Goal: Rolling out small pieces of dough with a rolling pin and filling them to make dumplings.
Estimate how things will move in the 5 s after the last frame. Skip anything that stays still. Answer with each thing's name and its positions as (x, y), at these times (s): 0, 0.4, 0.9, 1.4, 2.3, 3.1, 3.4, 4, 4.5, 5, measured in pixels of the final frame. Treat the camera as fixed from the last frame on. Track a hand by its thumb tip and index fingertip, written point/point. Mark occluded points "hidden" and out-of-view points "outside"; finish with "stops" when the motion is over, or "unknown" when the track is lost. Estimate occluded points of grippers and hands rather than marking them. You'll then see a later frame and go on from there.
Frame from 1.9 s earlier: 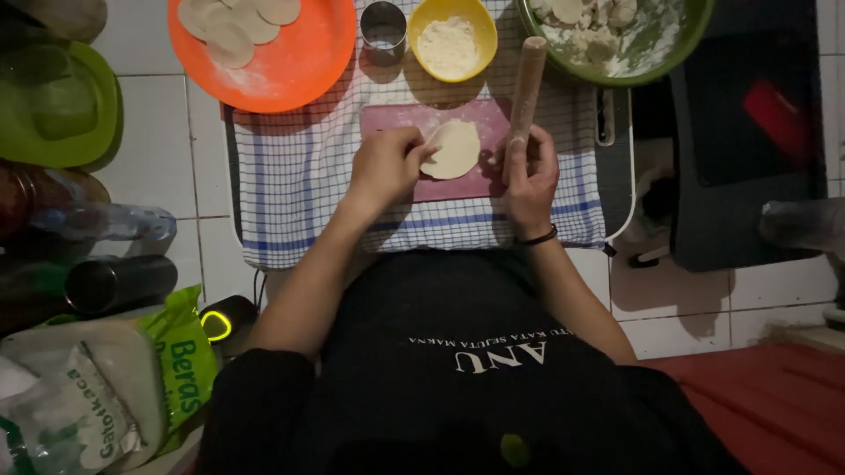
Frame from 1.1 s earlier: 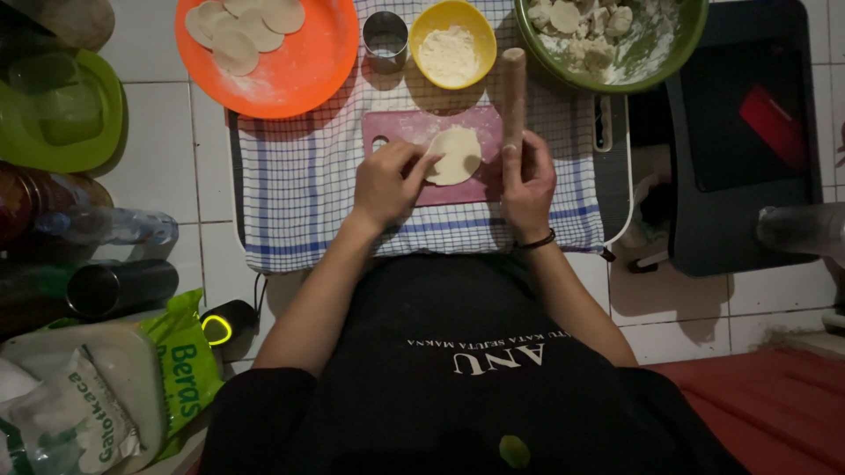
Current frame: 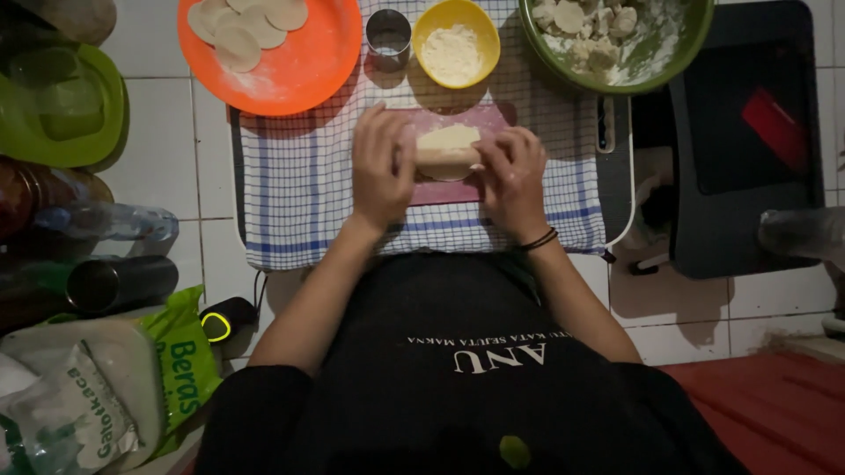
left hand: (413, 136)/(414, 117) (436, 168)/(423, 132) (441, 171)/(417, 126) (444, 179)/(415, 128) (448, 178)/(419, 124) (447, 178)/(418, 125) (448, 178)/(419, 125) (448, 179)/(419, 125) (448, 179)/(419, 126) (445, 161)/(417, 111)
right hand: (470, 162)/(474, 146) (466, 162)/(472, 133) (465, 156)/(479, 118) (460, 163)/(482, 121) (465, 162)/(485, 123) (464, 163)/(485, 123) (465, 161)/(486, 122) (465, 162)/(486, 122) (463, 162)/(485, 121) (470, 141)/(486, 99)

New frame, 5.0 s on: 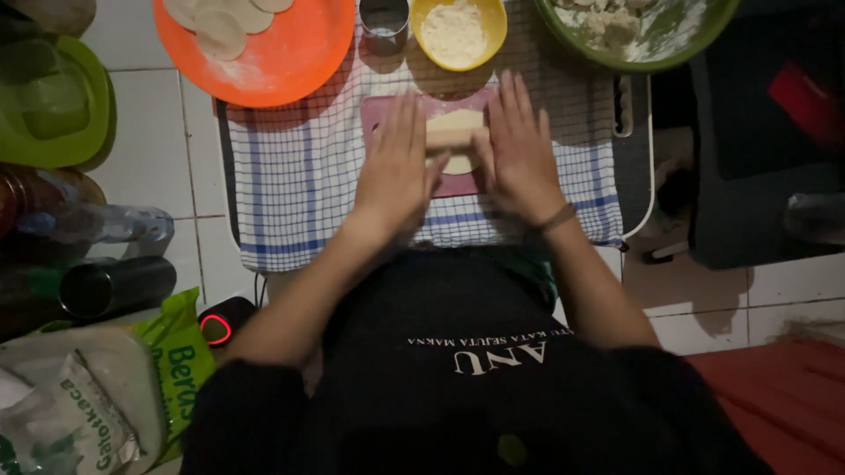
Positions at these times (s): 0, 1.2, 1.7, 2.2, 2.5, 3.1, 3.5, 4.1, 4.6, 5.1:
wooden rolling pin: (454, 139) (459, 171) (459, 144) (454, 119) (452, 110) (453, 110) (454, 141) (452, 154) (447, 140) (448, 142)
left hand: (448, 156)/(418, 104) (454, 224)/(430, 166) (454, 162)/(421, 104) (447, 116)/(414, 73) (440, 96)/(407, 63) (435, 86)/(410, 73) (449, 148)/(414, 97) (440, 177)/(424, 126) (433, 181)/(426, 144) (432, 179)/(425, 164)
right hand: (473, 134)/(491, 88) (473, 207)/(497, 151) (465, 145)/(496, 90) (465, 109)/(496, 65) (462, 85)/(489, 67) (463, 81)/(483, 67) (461, 141)/(497, 84) (484, 165)/(499, 116) (493, 166)/(496, 146) (490, 169)/(494, 152)

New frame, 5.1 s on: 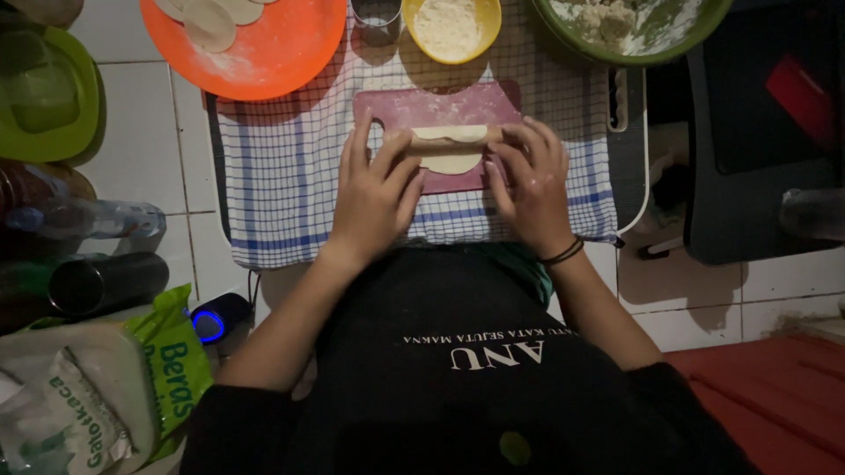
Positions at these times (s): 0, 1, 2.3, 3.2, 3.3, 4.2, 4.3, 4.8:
wooden rolling pin: (444, 136) (441, 135) (450, 143) (451, 128) (450, 113) (453, 144) (453, 158) (454, 146)
left hand: (427, 174)/(420, 158) (429, 168)/(423, 146) (430, 168)/(433, 134) (452, 181)/(425, 121) (448, 149)/(424, 89) (444, 172)/(419, 114) (440, 193)/(420, 137) (442, 171)/(413, 114)
right hand: (486, 164)/(489, 146) (470, 163)/(479, 126) (472, 171)/(474, 138) (457, 175)/(483, 117) (460, 145)/(478, 86) (462, 163)/(495, 99) (464, 183)/(493, 119) (465, 164)/(498, 100)

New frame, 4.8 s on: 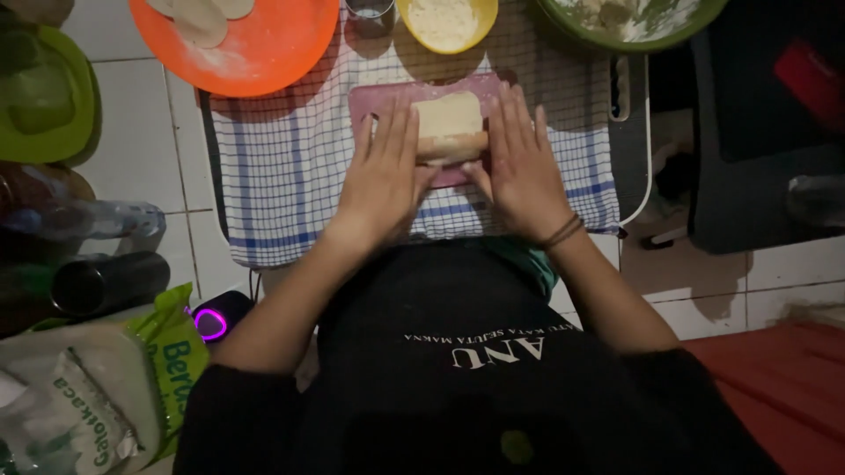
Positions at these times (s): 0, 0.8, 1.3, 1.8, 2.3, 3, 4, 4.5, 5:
wooden rolling pin: (450, 144) (450, 142) (447, 119) (455, 161) (467, 131) (469, 140) (557, 82) (549, 77) (545, 70)
left hand: (438, 169)/(409, 112) (443, 162)/(411, 106) (440, 112)/(406, 58) (448, 204)/(418, 145) (447, 131)/(409, 84) (440, 143)/(426, 105) (468, 171)/(433, 80) (465, 174)/(432, 80) (429, 120)/(415, 83)
right hand: (461, 162)/(495, 97) (462, 157)/(490, 93) (459, 112)/(486, 58) (467, 197)/(500, 134) (477, 127)/(506, 69) (495, 166)/(485, 142) (569, 136)/(571, 100) (554, 126)/(548, 101) (461, 165)/(471, 121)

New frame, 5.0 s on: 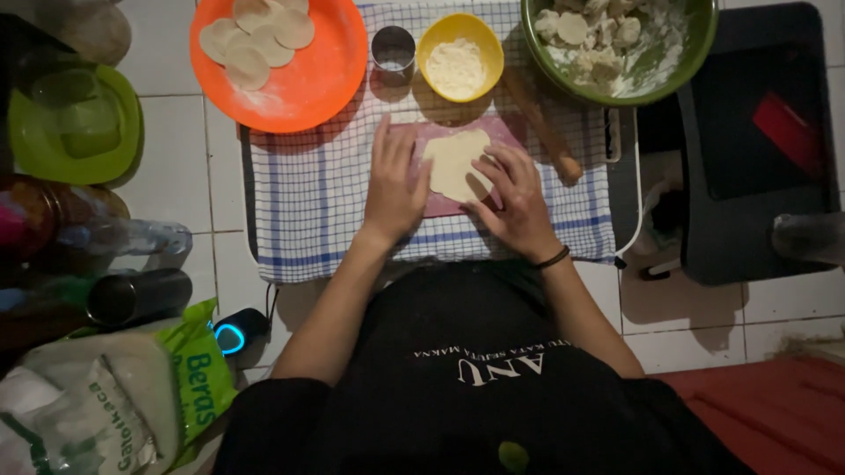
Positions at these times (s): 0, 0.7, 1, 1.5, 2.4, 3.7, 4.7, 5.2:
flattened piece of dough: (457, 164) (455, 159) (450, 149) (453, 131) (443, 167) stops
round metal dough cutter: (392, 51) (392, 51) (392, 51) (392, 51) (392, 51) (448, 152) stops
left hand: (434, 161)/(421, 129) (436, 155)/(427, 140) (442, 180)/(440, 169) (436, 133)/(433, 123) (402, 173)/(393, 159) (453, 174)/(436, 119) (439, 142)/(448, 122) (436, 144)/(446, 131)
right hand: (462, 201)/(471, 162) (460, 197)/(463, 189) (464, 169)/(461, 165) (474, 135)/(464, 116) (476, 193)/(482, 177) (454, 173)/(462, 128) (445, 167)/(460, 129) (444, 172)/(459, 133)

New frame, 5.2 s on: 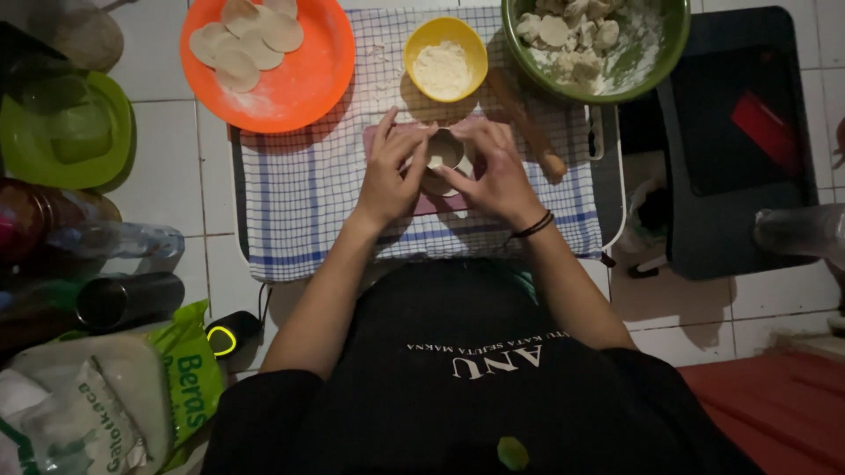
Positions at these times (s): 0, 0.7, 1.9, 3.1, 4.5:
left hand: (428, 145)/(438, 131) (412, 137)/(420, 120) (414, 194)/(425, 148) (428, 190)/(427, 139) (452, 193)/(438, 131)
right hand: (436, 173)/(451, 134) (434, 177)/(431, 137) (434, 175)/(427, 144) (426, 187)/(435, 120) (482, 156)/(487, 136)

